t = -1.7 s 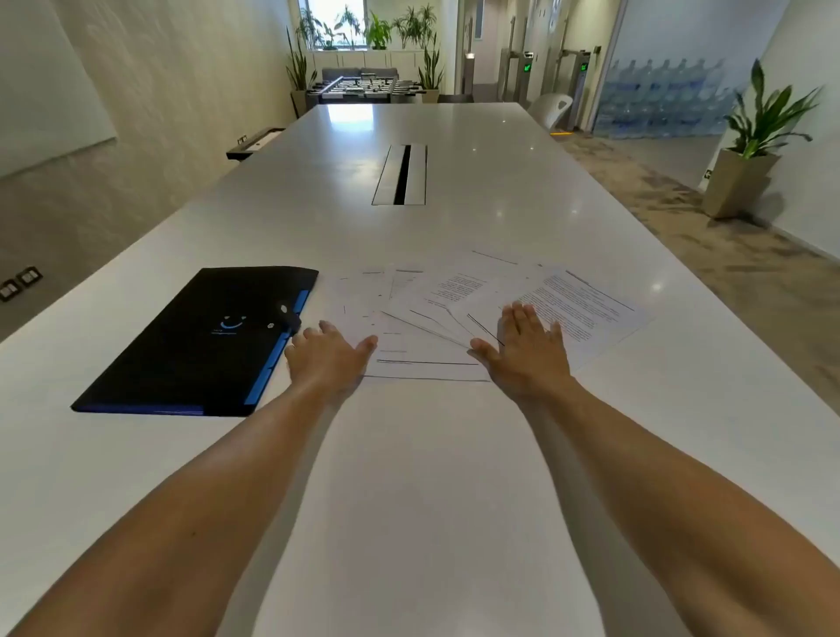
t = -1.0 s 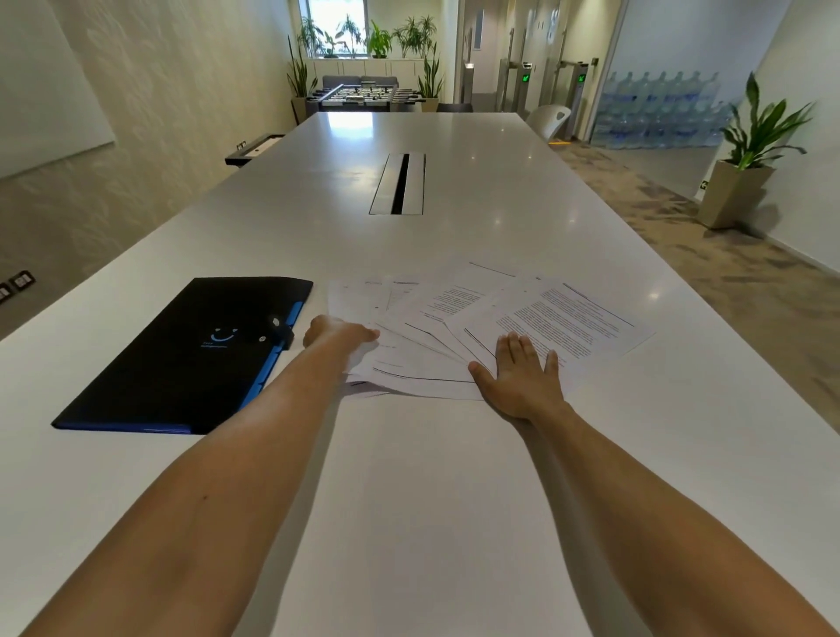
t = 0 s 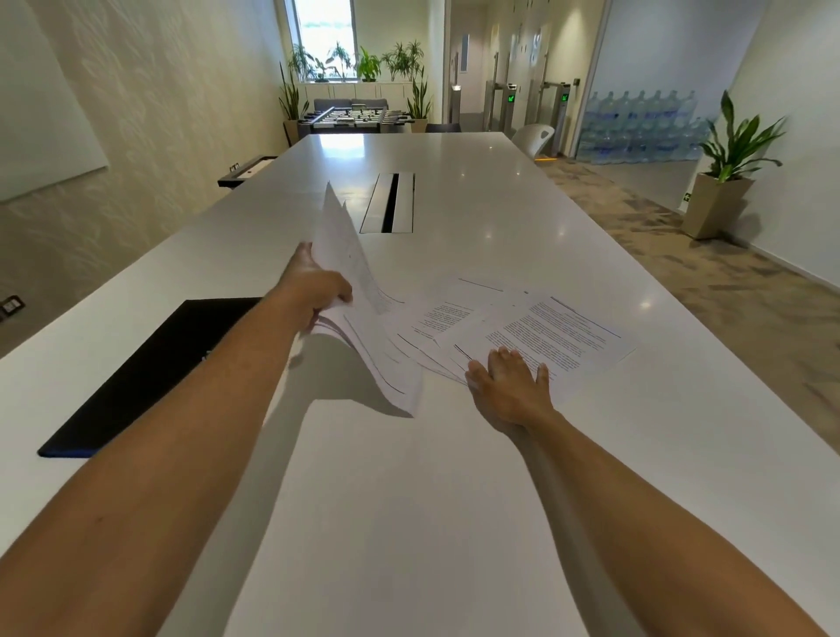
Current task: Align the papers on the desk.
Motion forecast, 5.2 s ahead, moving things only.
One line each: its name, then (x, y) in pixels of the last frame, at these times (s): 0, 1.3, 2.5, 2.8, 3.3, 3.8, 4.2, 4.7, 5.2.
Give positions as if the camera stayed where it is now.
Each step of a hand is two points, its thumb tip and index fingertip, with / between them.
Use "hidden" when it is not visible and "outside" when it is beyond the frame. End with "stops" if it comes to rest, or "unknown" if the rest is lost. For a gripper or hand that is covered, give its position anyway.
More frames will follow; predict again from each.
stack of printed papers: (361, 305) (413, 349) (367, 309) (367, 364) (367, 380) (366, 385) (365, 385) (355, 389) (367, 381)
printed text sheets: (541, 341) (541, 341) (541, 341) (541, 341) (515, 342) (507, 339) (397, 264) (314, 366) hidden
printed sheet with bold heading: (449, 314) (449, 314) (449, 314) (449, 314) (449, 314) (449, 314) (433, 330) (462, 323) (462, 323)
left hand: (354, 297)/(331, 258) (373, 337)/(363, 295) (327, 316)/(314, 289) (323, 354)/(319, 334) (325, 379)/(319, 357) (325, 382)/(315, 358) (322, 373)/(317, 365) (312, 337)/(332, 351) (330, 375)/(326, 357)
right hand: (476, 362)/(492, 357) (460, 325)/(459, 294) (459, 344)/(477, 316) (476, 400)/(495, 350) (482, 382)/(472, 345) (489, 368)/(492, 352) (477, 318)/(462, 293) (394, 432)/(394, 421) (454, 384)/(456, 348)

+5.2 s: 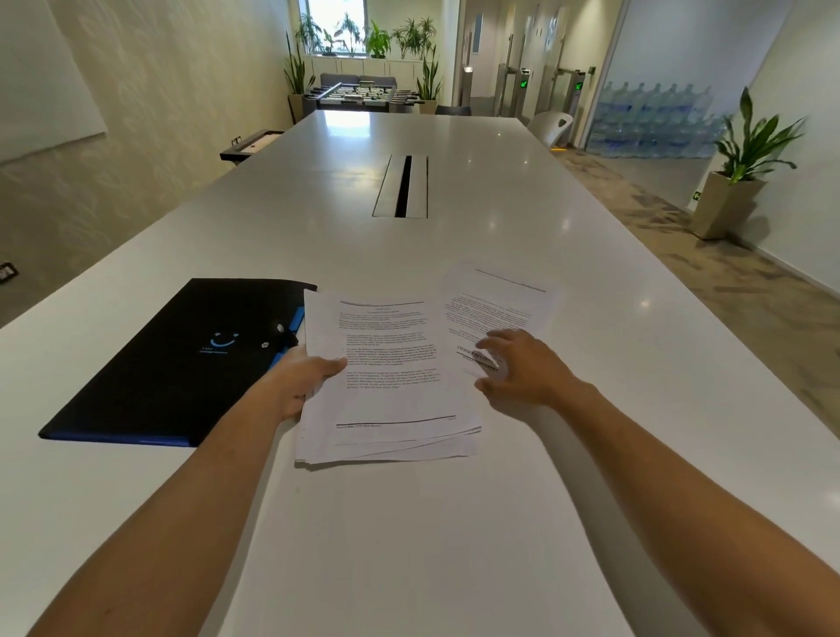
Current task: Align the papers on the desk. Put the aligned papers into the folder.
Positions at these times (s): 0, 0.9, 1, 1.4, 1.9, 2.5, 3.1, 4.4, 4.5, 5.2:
stack of printed papers: (385, 374) (386, 373) (386, 372) (384, 367) (388, 383) (389, 365) (433, 238) (436, 287) (440, 267) (431, 295)
printed sheet with bold heading: (492, 315) (491, 316) (491, 315) (495, 292) (386, 324) hidden hidden hidden hidden hidden
left hand: (347, 367)/(343, 346) (346, 370)/(342, 351) (346, 369)/(342, 350) (347, 369)/(341, 353) (336, 347)/(342, 353) (350, 362)/(341, 331) (381, 259)/(334, 206) (379, 268)/(364, 240) (376, 256)/(352, 224) (372, 299)/(349, 275)
right hand: (476, 382)/(478, 343) (477, 369)/(475, 354) (479, 363)/(467, 336) (539, 328)/(525, 308) (489, 362)/(446, 339) (455, 355)/(473, 324) (498, 254)/(524, 211) (494, 282)/(510, 250) (498, 270)/(524, 234) (490, 330)/(504, 303)

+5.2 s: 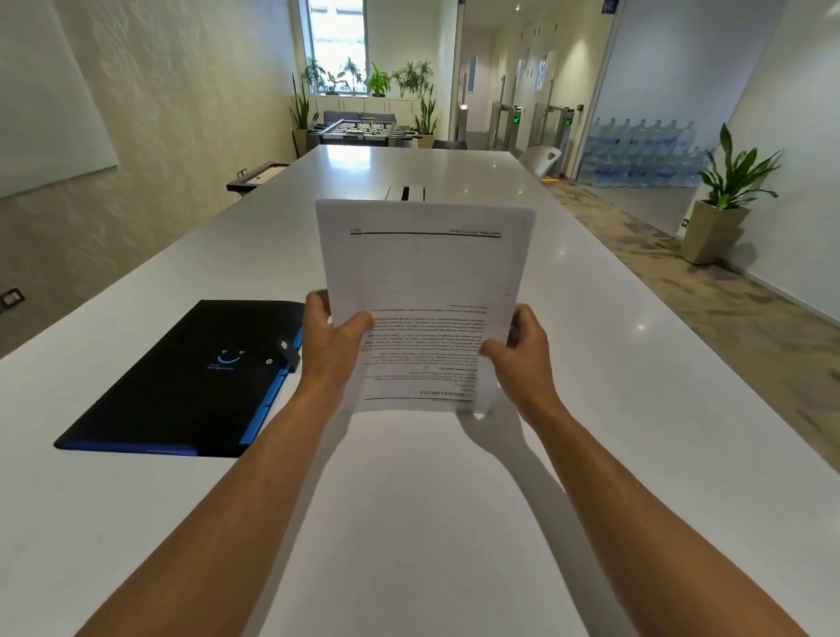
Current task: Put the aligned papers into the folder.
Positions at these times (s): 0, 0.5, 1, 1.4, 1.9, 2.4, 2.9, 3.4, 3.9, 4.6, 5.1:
stack of printed papers: (424, 310) (428, 310) (426, 309) (421, 288) (425, 284) (446, 349) (437, 332) (438, 330) (433, 318) (434, 305) (443, 370)
left hand: (370, 314)/(349, 292) (381, 297)/(369, 288) (379, 305)/(374, 296) (377, 294)/(376, 287) (393, 309)/(379, 308) (366, 327)/(359, 302) (359, 326)/(337, 299) (364, 325)/(349, 302) (356, 323)/(341, 299) (345, 324)/(345, 329) (288, 352)/(284, 357)
right hand: (478, 342)/(490, 318) (477, 339)/(485, 310) (470, 329)/(479, 300) (494, 313)/(551, 305) (484, 335)/(495, 314) (516, 335)/(514, 321) (511, 340)/(515, 319) (501, 345)/(506, 317) (506, 335)/(530, 324) (452, 332)/(471, 308) (482, 365)/(496, 341)

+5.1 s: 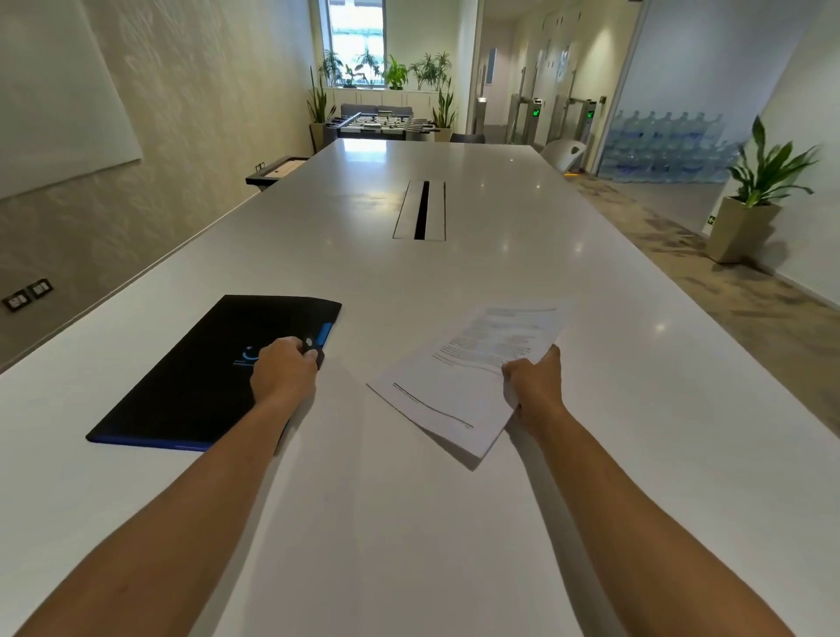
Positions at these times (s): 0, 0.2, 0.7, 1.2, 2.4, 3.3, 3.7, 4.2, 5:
black folder with blue smiley: (226, 366) (227, 366) (306, 378) (376, 387) (379, 383) (385, 384) (379, 383) (368, 378) (373, 374)
stack of printed papers: (470, 372) (475, 381) (526, 312) (519, 302) (477, 325) (476, 326) (475, 327) (500, 325) (439, 355)
left hand: (313, 350)/(309, 356) (316, 349)/(316, 360) (401, 351)/(401, 368) (456, 396)/(467, 372) (433, 364)/(431, 362) (435, 402)/(396, 319) (386, 354)/(384, 343) (377, 350)/(376, 335) (407, 350)/(401, 328)
right hand: (511, 368)/(526, 343) (523, 370)/(534, 357) (556, 341)/(582, 319) (548, 333)/(567, 311) (492, 354)/(506, 341) (496, 355)/(513, 343) (497, 357)/(513, 345) (539, 325)/(558, 291) (459, 328)/(474, 305)

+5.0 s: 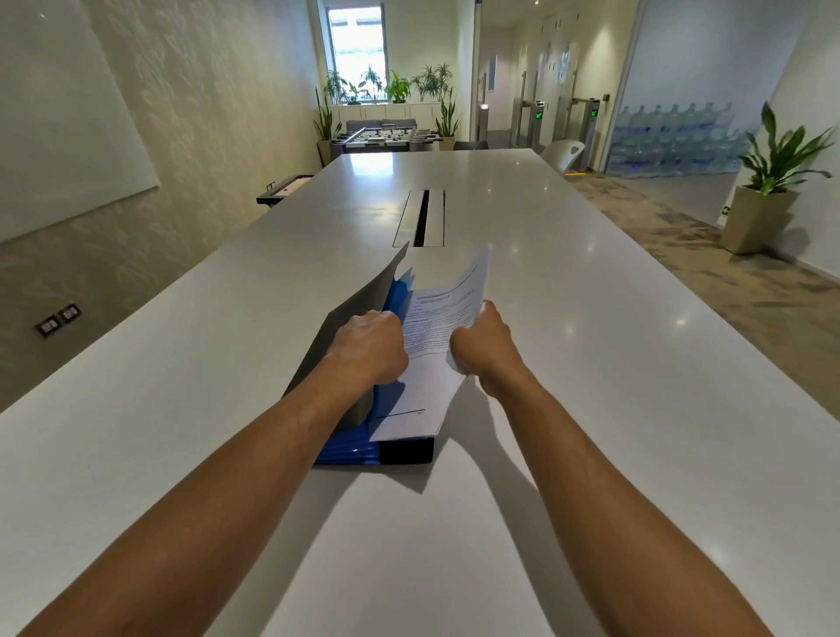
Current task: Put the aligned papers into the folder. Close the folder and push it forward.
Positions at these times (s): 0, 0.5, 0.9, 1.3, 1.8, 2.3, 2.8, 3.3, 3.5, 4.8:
black folder with blue smiley: (360, 374) (369, 364) (389, 371) (410, 373) (403, 378) (407, 382) stops
stack of printed papers: (428, 355) (431, 346) (423, 358) (427, 379) (453, 389) hidden hidden hidden hidden hidden
left hand: (396, 351)/(390, 330) (395, 344)/(390, 327) (409, 340)/(408, 319) (425, 330)/(423, 318) (450, 356)/(444, 333) (483, 399)/(478, 373) (451, 398)/(453, 373) (451, 397)/(453, 363) (454, 396)/(457, 363) (368, 361)/(342, 363)
right hand: (445, 327)/(460, 306) (465, 327)/(458, 305) (428, 336)/(435, 314) (440, 319)/(445, 316) (449, 365)/(459, 357) (502, 368)/(516, 354) (475, 360)/(480, 355) (463, 374)/(461, 375) (464, 375)/(462, 377) (468, 370)/(494, 371)

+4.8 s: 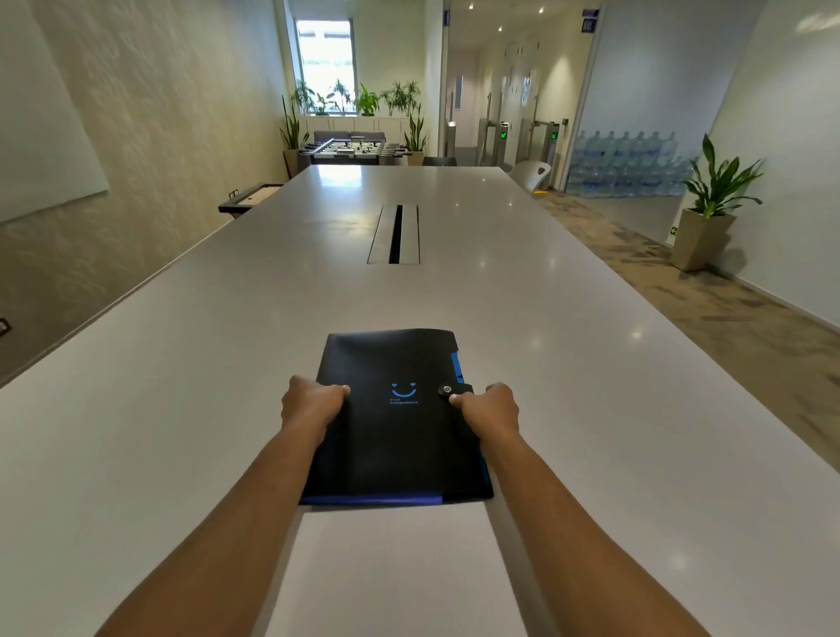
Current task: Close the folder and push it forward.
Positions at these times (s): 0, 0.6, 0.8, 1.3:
black folder with blue smiley: (394, 411) (394, 327) (390, 317) (389, 305)
left hand: (348, 388)/(319, 391) (337, 312)/(341, 307) (342, 306)/(341, 298) (349, 299)/(347, 293)
right hand: (452, 396)/(479, 396) (443, 321)/(456, 315) (435, 309)/(448, 303) (425, 299)/(439, 292)

